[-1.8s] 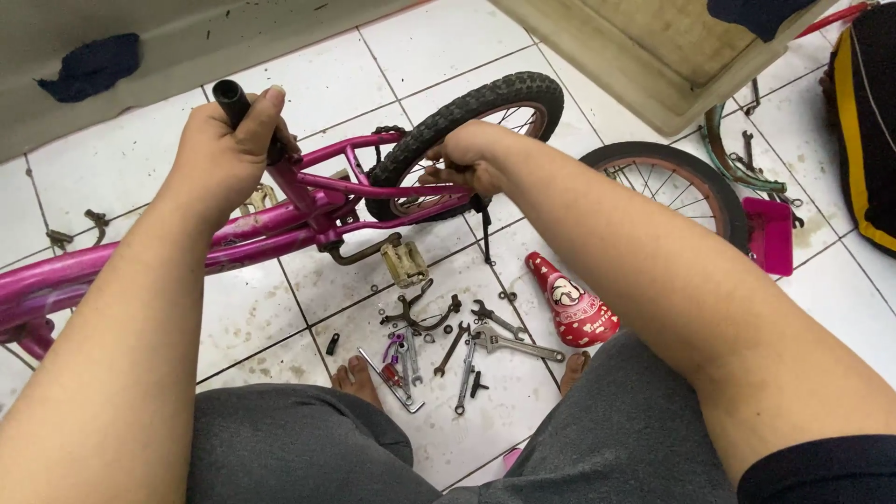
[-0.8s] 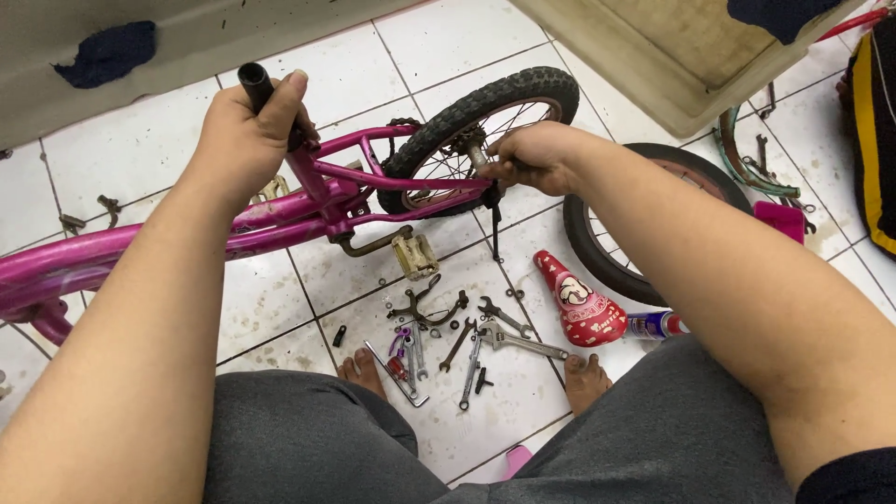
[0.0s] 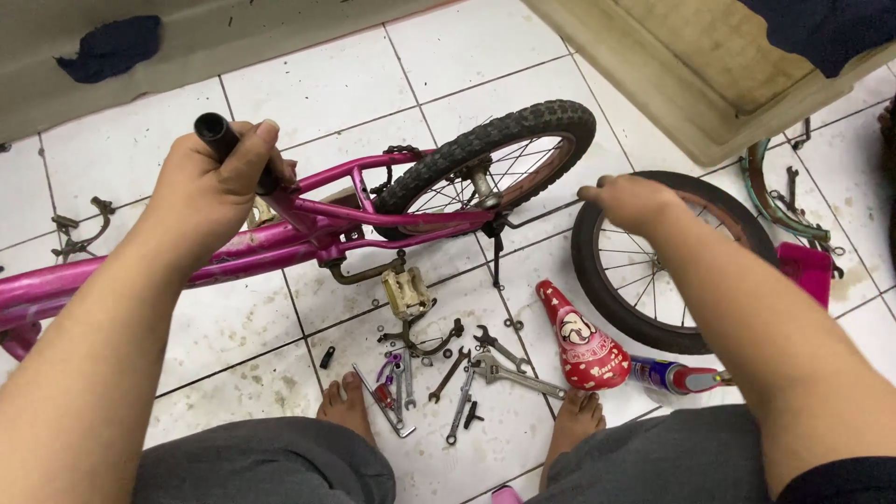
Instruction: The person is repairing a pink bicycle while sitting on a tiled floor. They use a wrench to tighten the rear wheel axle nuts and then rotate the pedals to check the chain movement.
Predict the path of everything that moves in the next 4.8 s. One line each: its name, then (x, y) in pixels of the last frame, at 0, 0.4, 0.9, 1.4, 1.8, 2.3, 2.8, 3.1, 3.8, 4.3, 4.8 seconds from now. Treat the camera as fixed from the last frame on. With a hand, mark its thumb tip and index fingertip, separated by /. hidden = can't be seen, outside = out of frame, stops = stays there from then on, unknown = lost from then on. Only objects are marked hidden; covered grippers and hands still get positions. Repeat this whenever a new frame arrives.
long offset ring wrench: (567, 206) (528, 228) (521, 229) (540, 257) (514, 229) stops
left hand: (270, 127)/(284, 175) (264, 117)/(280, 150) (266, 108)/(278, 153) (276, 116)/(286, 170) (278, 109)/(291, 165) (275, 108)/(283, 161) (278, 110)/(288, 160) (279, 112)/(291, 156) (269, 101)/(283, 150) (274, 104)/(281, 122) (261, 106)/(269, 121)
right hand: (618, 206)/(587, 195) (523, 234)/(524, 233) (517, 242)/(507, 233) (505, 228)/(520, 228) (499, 221)/(502, 225) (505, 221)/(505, 220) stops

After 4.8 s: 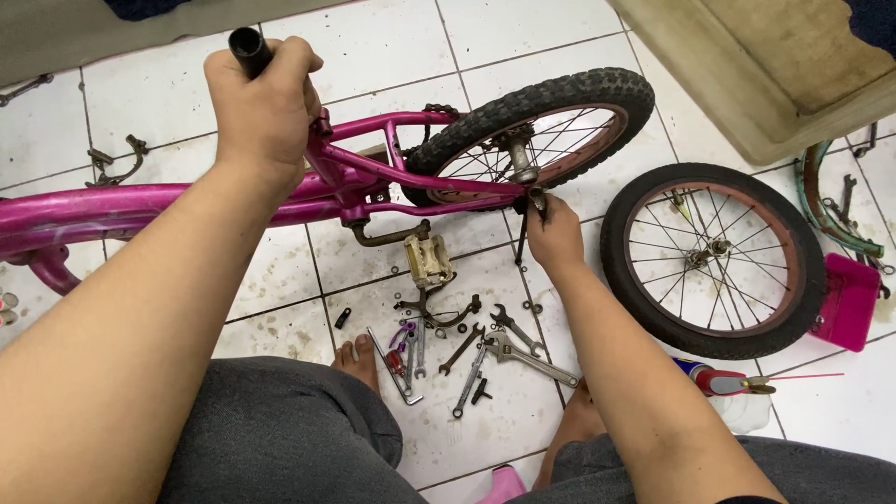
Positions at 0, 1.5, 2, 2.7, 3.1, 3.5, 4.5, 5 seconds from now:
pink bicycle: (349, 192) (351, 189) (339, 193) (329, 200) (330, 200) (332, 186) (347, 187) (344, 188)
long offset ring wrench: (542, 213) (562, 206) (618, 222) (571, 190) (594, 171) (611, 195) (564, 220) (562, 213)
left hand: (306, 56)/(312, 72) (298, 53)/(298, 75) (300, 57)/(309, 72) (326, 61)/(336, 87) (334, 62)/(343, 87) (334, 68)/(335, 100) (322, 70)/(332, 92) (327, 75)/(337, 96)
right hand: (534, 208)/(533, 205) (566, 224)/(560, 221) (573, 228)/(566, 223) (547, 204)/(552, 211) (562, 194)/(569, 199) (579, 202)/(589, 199) (562, 220)/(557, 223) (564, 217)/(552, 218)

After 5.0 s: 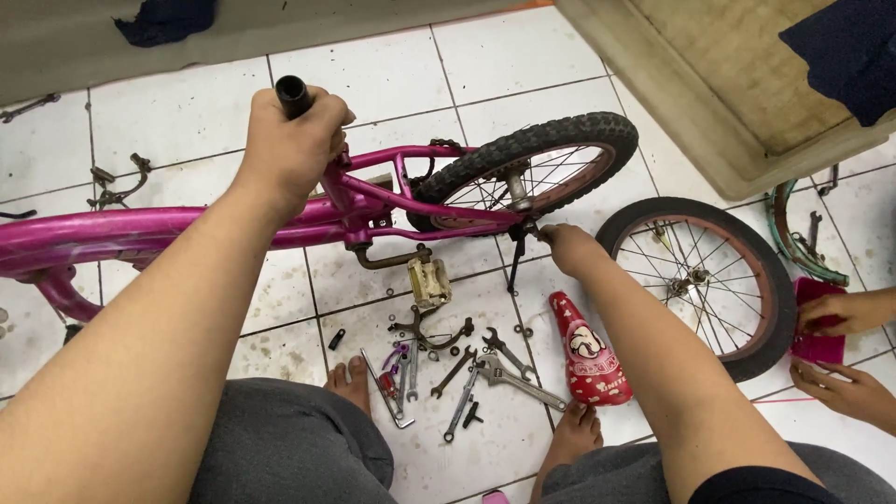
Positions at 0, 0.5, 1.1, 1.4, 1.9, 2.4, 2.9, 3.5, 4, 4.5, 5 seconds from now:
long offset ring wrench: (552, 237) (564, 252) (614, 241) (618, 237) (602, 229) (604, 215) (608, 214) (630, 246) (526, 297) (529, 265) (569, 267)
left hand: (339, 108)/(348, 127) (344, 103)/(350, 120) (355, 98)/(365, 114) (360, 102)/(359, 126) (360, 101)/(357, 128) (356, 104)/(362, 126) (348, 103)/(360, 119) (349, 94)/(359, 114) (332, 87)/(337, 103) (316, 99)/(320, 112) (336, 106)/(342, 124)
right hand: (553, 241)/(542, 241) (544, 262)/(543, 252) (561, 244)/(574, 246) (565, 245)/(588, 253) (579, 239)/(587, 245) (581, 229)/(588, 239) (567, 230)/(571, 231) (597, 287)/(612, 266) (532, 251)/(513, 268) (538, 239)/(535, 244) (578, 224)/(575, 231)

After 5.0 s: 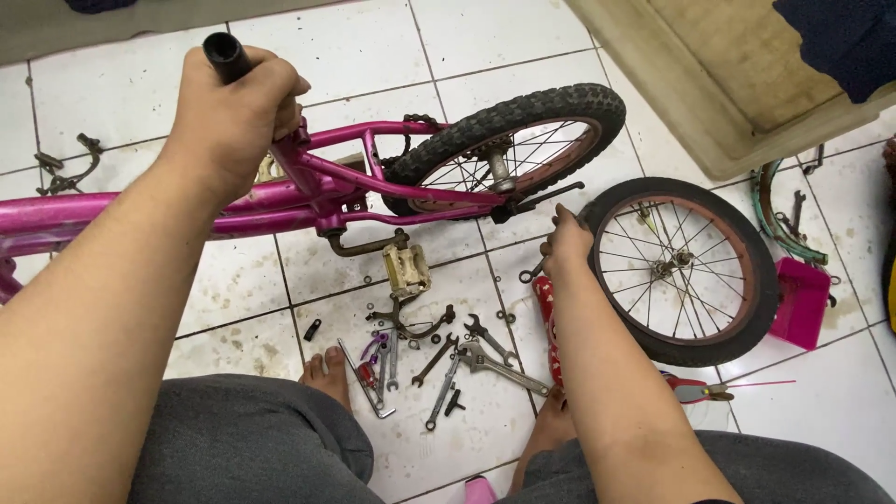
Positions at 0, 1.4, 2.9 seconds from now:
long offset ring wrench: (554, 252) (530, 292) (540, 247)
left hand: (291, 79)/(298, 99) (278, 59)/(272, 88) (292, 56)/(281, 93)
right hand: (563, 207)/(560, 215) (513, 269)/(505, 265) (551, 205)/(541, 205)

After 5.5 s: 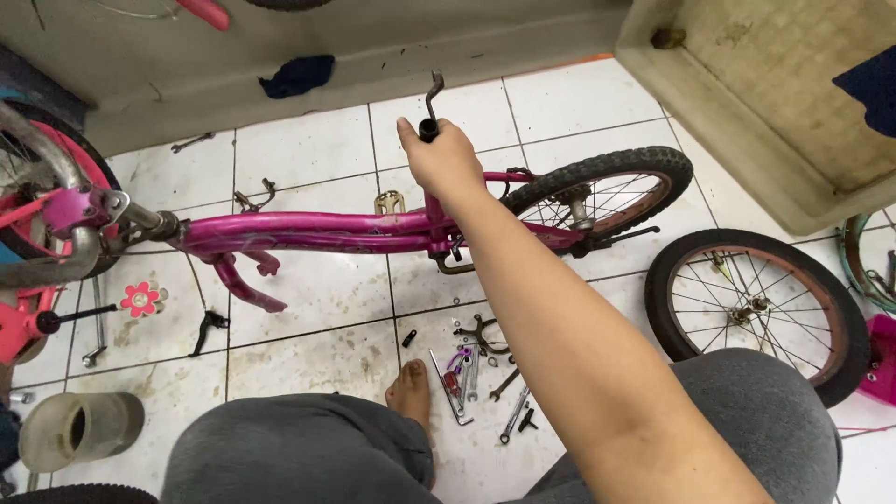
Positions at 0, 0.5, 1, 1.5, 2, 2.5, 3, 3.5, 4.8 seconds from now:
pink bicycle: (427, 228) (427, 228) (391, 234) (422, 226) (418, 240) (418, 245) (418, 234) (435, 242) (413, 248)
long offset ring wrench: (433, 112) (442, 112) (408, 194) (375, 252) (379, 301) (394, 317) (486, 322) (524, 311) (574, 332)
right hand: (399, 123)/(418, 141) (418, 129)/(435, 162) (396, 208)/(411, 231) (381, 257)/(385, 254) (386, 299)/(389, 292) (393, 324)/(398, 306) (471, 332)/(470, 312) (494, 290)/(500, 284) (560, 314)/(569, 306)

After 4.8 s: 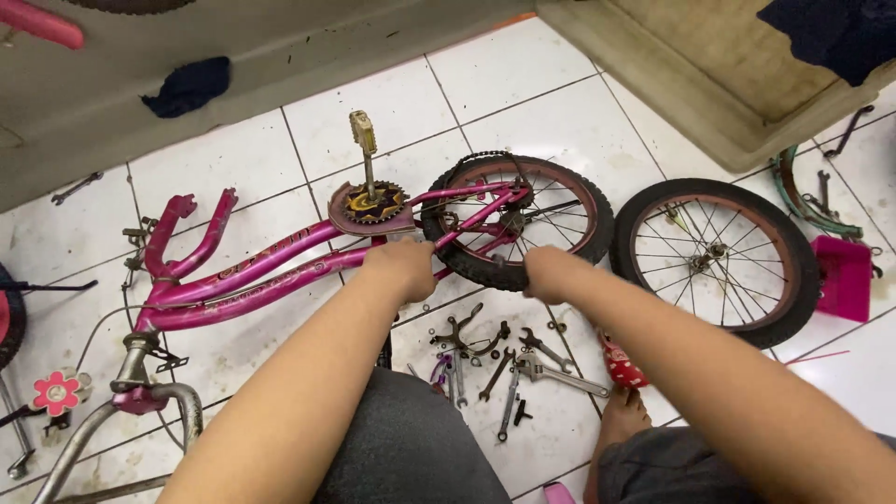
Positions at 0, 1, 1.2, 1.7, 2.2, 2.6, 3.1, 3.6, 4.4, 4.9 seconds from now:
pink bicycle: (367, 255) (389, 240) (389, 240) (389, 240) (393, 220) (385, 221) stops
long offset ring wrench: (547, 305) (588, 221) (601, 245) (557, 227) (566, 226) (568, 225) (567, 224) (571, 224) (583, 217) (581, 220)
left hand: (429, 276)/(425, 250) (494, 229)/(495, 218) (523, 235)/(524, 226) (531, 251)/(530, 244) (503, 270)/(472, 271) (436, 232)/(430, 249) (400, 240)/(389, 235) (417, 251)/(413, 242) (399, 256)/(394, 264) (370, 208)/(373, 224)
right hand: (530, 291)/(538, 281) (581, 219)/(582, 219) (576, 216)/(571, 222) (531, 209)/(539, 218) (542, 202)/(544, 215) (544, 199)/(545, 212) (542, 198)/(542, 212) (543, 199)/(545, 214) (556, 195)/(564, 203) (553, 206)/(555, 224)

